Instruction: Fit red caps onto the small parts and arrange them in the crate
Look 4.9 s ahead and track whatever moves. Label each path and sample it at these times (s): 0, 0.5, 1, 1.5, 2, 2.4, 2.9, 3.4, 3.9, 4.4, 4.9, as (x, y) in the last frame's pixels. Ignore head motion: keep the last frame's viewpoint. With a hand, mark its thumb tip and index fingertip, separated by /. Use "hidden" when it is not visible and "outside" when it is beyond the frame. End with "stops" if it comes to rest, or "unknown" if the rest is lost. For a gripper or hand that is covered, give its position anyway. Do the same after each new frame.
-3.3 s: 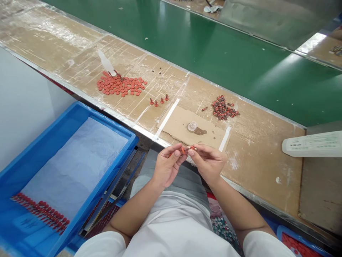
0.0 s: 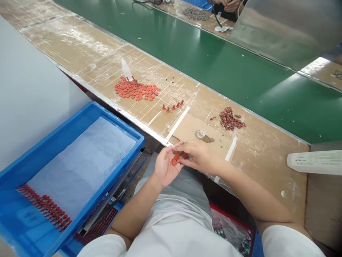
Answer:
round red cap: (176, 157) (191, 152) (186, 152) (180, 147) (181, 147) (184, 148) (186, 149) (184, 148) (183, 149) (186, 147) (198, 147)
small red and black part: (213, 119) (213, 119) (213, 119) (212, 117) (218, 115) (218, 123) (208, 129) (208, 129) (206, 130) (215, 127) (217, 140)
left hand: (173, 146)/(184, 141) (185, 152)/(187, 144) (184, 152)/(184, 146) (178, 148)/(179, 144) (179, 148)/(180, 144) (182, 150)/(183, 145) (184, 151)/(185, 145) (183, 150)/(183, 145) (182, 150)/(182, 145) (185, 149)/(185, 144) (196, 148)/(197, 144)
right hand: (180, 160)/(172, 153) (195, 154)/(194, 148) (197, 150)/(198, 144) (216, 120)/(210, 116) (219, 115)/(219, 111) (220, 123)/(219, 119) (209, 131)/(209, 127) (208, 131)/(207, 127) (208, 131)/(205, 128) (217, 127)/(217, 124) (217, 142)/(218, 138)

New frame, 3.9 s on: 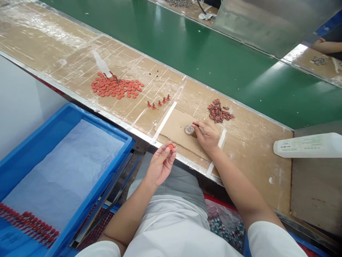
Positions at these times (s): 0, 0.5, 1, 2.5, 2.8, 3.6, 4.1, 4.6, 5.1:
round red cap: (170, 147) (173, 145) (184, 145) (180, 146) stops
small red and black part: (193, 125) (201, 122) (203, 135) (186, 147) stops
left hand: (169, 149)/(169, 144) (172, 148)/(172, 142) (182, 146)/(183, 141) (179, 149)/(178, 143) (179, 149)/(178, 143) (179, 150)/(176, 143) stops
right hand: (195, 127)/(193, 123) (204, 122)/(204, 118) (203, 138)/(204, 134) (187, 151)/(188, 145) (186, 152)/(188, 145) (185, 151)/(185, 145) (184, 151)/(184, 145) (184, 151)/(187, 144) (184, 150)/(187, 142)

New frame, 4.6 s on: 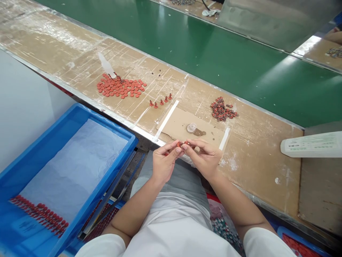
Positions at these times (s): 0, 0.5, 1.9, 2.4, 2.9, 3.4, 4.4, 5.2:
round red cap: (179, 144) (179, 144) (175, 150) (174, 144) (171, 141) (180, 103) (175, 97) (175, 97)
round red cap: hidden hidden hidden hidden hidden (151, 156) (148, 150) (161, 155)
small red and black part: (185, 143) (184, 143) (181, 146) (180, 142) (177, 140) (184, 100) (175, 94) (175, 94)
left hand: (180, 149)/(178, 142) (181, 149)/(178, 140) (173, 150)/(174, 146) (166, 148)/(166, 139) (167, 149)/(166, 139) (150, 142)/(156, 133) (140, 137)/(151, 127) (157, 140)/(169, 130)
right hand: (185, 148)/(187, 141) (184, 147)/(187, 140) (178, 150)/(181, 139) (178, 147)/(183, 138) (175, 143)/(178, 137) (182, 102)/(184, 100) (178, 104)/(177, 101) (167, 161)/(163, 154)

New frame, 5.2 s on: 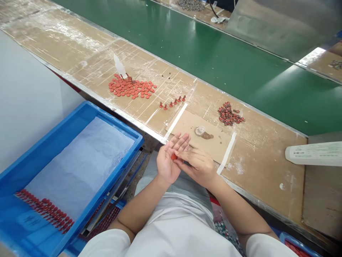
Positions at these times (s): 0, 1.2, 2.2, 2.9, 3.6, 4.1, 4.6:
round red cap: (174, 156) (196, 156) (186, 149) stops
small red and black part: hidden hidden (227, 122) (222, 122) (217, 123) (210, 124) (207, 127)
left hand: (170, 142)/(181, 132) (192, 155)/(197, 153) (185, 151)/(184, 146) stops
right hand: (179, 163)/(176, 155) (199, 161)/(202, 156) (226, 123)/(226, 121) (223, 123)/(220, 120) (217, 123)/(217, 120) (211, 126)/(212, 121) (208, 127)/(207, 123)

